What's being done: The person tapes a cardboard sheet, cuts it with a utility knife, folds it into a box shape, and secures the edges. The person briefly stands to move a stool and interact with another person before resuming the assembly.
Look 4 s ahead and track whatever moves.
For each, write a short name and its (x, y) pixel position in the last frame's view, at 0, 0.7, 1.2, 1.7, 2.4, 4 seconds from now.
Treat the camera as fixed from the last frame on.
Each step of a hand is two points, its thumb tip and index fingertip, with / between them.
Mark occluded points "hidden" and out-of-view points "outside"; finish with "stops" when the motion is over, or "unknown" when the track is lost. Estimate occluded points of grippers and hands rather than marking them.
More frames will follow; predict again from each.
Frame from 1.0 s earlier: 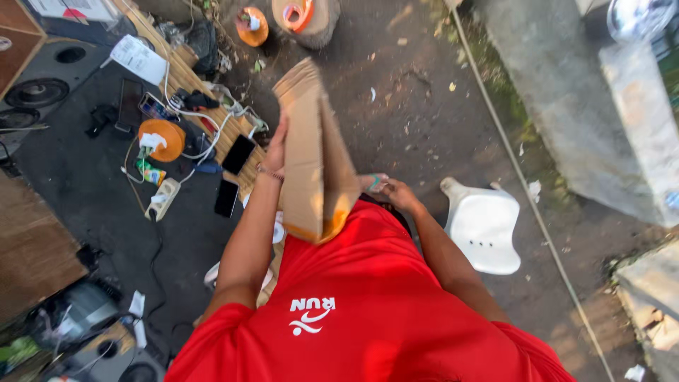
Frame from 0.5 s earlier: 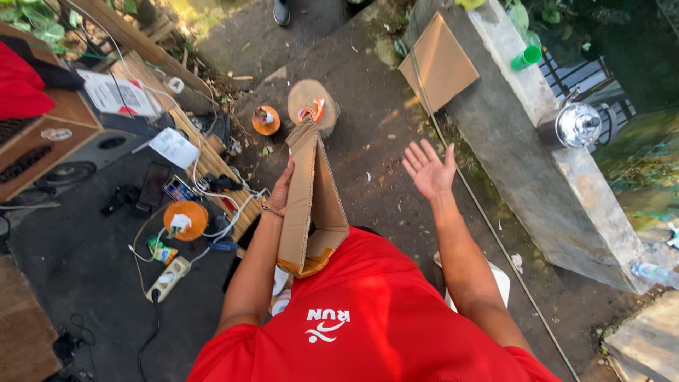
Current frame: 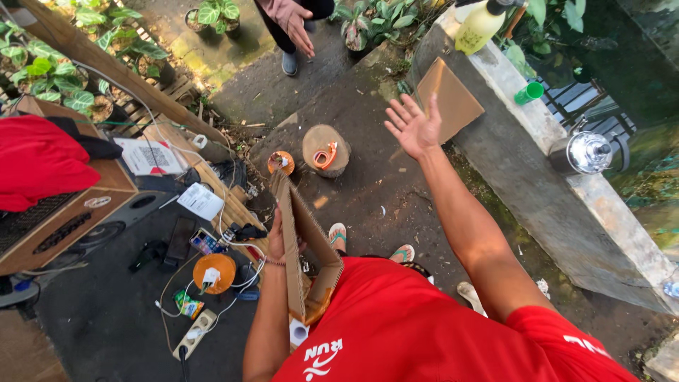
folded cardboard box: (302, 253) (285, 251) (290, 249) (290, 237) (357, 230) (377, 222)
white plastic stool: (473, 300) (473, 300) (473, 300) (473, 300) (473, 300) (542, 241)
left hand: (276, 210)/(293, 213) (259, 210)/(277, 206) (266, 199)/(288, 198) (269, 190)/(288, 191) (337, 186)/(354, 189) (383, 187)/(389, 198)
right hand: (435, 94)/(400, 94) (350, 69)/(354, 88) (368, 97)/(379, 121) (401, 137)/(392, 130) (446, 230)/(439, 227) (554, 254)/(566, 259)

